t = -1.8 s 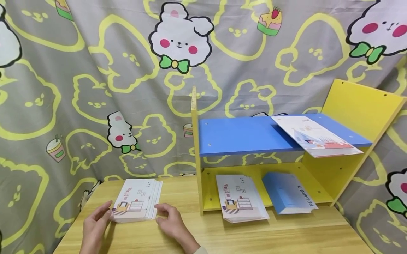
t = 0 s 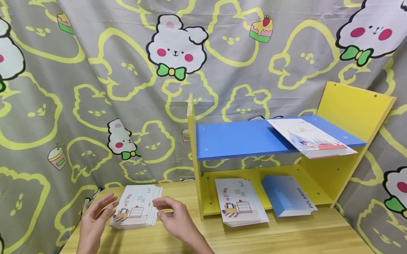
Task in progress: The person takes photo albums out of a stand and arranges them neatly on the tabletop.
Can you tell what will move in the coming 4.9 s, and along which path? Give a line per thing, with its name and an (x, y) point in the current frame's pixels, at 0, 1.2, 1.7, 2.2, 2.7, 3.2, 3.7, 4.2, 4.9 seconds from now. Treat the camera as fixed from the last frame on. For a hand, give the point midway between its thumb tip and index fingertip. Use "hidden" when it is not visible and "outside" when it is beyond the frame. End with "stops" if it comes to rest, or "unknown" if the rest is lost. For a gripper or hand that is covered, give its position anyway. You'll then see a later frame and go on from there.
left hand: (111, 199) (110, 196) (111, 195) (118, 196) (126, 197) (133, 197) (139, 197) (149, 196) (157, 195)
right hand: (153, 210) (154, 207) (154, 206) (156, 205) (161, 202) (169, 198) (177, 193) (185, 189) (194, 188)

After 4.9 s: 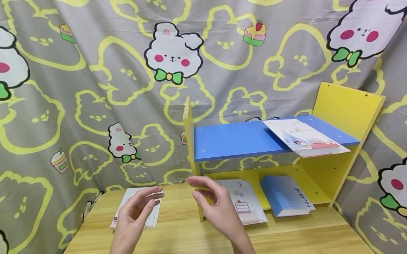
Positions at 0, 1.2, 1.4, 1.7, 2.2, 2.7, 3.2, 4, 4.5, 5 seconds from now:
left hand: (155, 195) (180, 192) (184, 191) (194, 190) (211, 192) (229, 194) (246, 192) (265, 180) (273, 178) (278, 169)
right hand: (190, 188) (215, 185) (220, 185) (231, 184) (243, 184) (258, 182) (273, 180) (300, 177) (312, 175) (325, 171)

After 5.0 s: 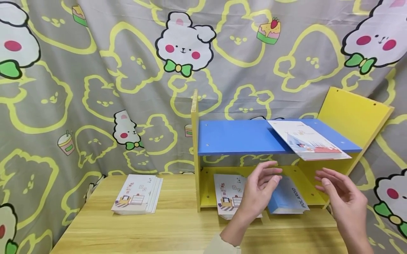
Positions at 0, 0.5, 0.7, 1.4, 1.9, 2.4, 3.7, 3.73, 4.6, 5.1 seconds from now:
white photo album with blue tent cover: (306, 139) (306, 139) (306, 139) (306, 139) (305, 139) (305, 139) (313, 141) (313, 141) (314, 146) (313, 148)
left hand: (281, 171) (286, 162) (290, 158) (290, 145) (294, 144) (294, 143) (293, 153) (293, 153) (291, 158) (289, 164)
right hand: (326, 175) (339, 168) (343, 164) (343, 153) (338, 148) (337, 148) (342, 160) (342, 161) (340, 170) (338, 173)

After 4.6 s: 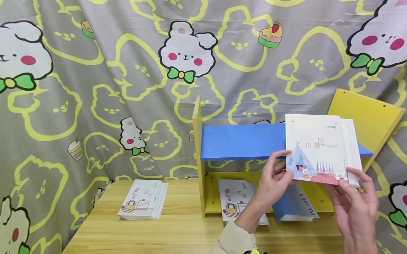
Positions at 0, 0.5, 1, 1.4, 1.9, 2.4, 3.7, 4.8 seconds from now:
white photo album with blue tent cover: (321, 150) (319, 152) (318, 155) (312, 158) (303, 164) (299, 167) (280, 170) (260, 166)
left hand: (294, 162) (292, 168) (289, 174) (283, 177) (273, 182) (267, 186) (251, 193) (233, 184)
right hand: (348, 175) (346, 178) (346, 183) (339, 183) (329, 187) (323, 190) (307, 190) (290, 184)

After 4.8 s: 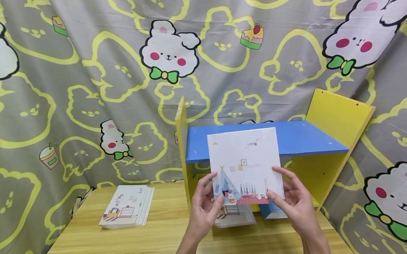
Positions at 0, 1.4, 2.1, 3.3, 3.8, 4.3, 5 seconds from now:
white photo album with blue tent cover: (245, 167) (233, 169) (222, 170) (208, 171) (203, 171) (194, 171) (186, 171)
left hand: (219, 186) (208, 183) (197, 184) (187, 187) (182, 187) (172, 188) (164, 187)
right hand: (274, 182) (266, 180) (253, 182) (239, 182) (235, 182) (226, 183) (216, 184)

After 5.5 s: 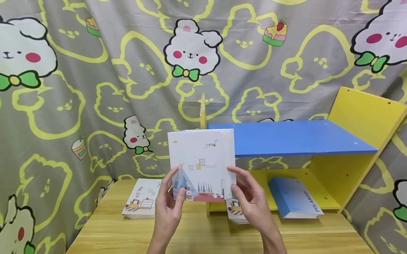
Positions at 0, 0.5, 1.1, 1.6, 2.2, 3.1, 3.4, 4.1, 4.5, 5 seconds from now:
white photo album with blue tent cover: (202, 165) (194, 166) (186, 166) (179, 165) (175, 166) (171, 166) (171, 166) (172, 167) stops
left hand: (180, 179) (172, 180) (163, 180) (157, 179) (151, 178) (147, 178) (148, 178) (152, 178) (154, 178) (156, 178)
right hand: (231, 178) (223, 178) (214, 178) (208, 177) (201, 179) (196, 178) stops

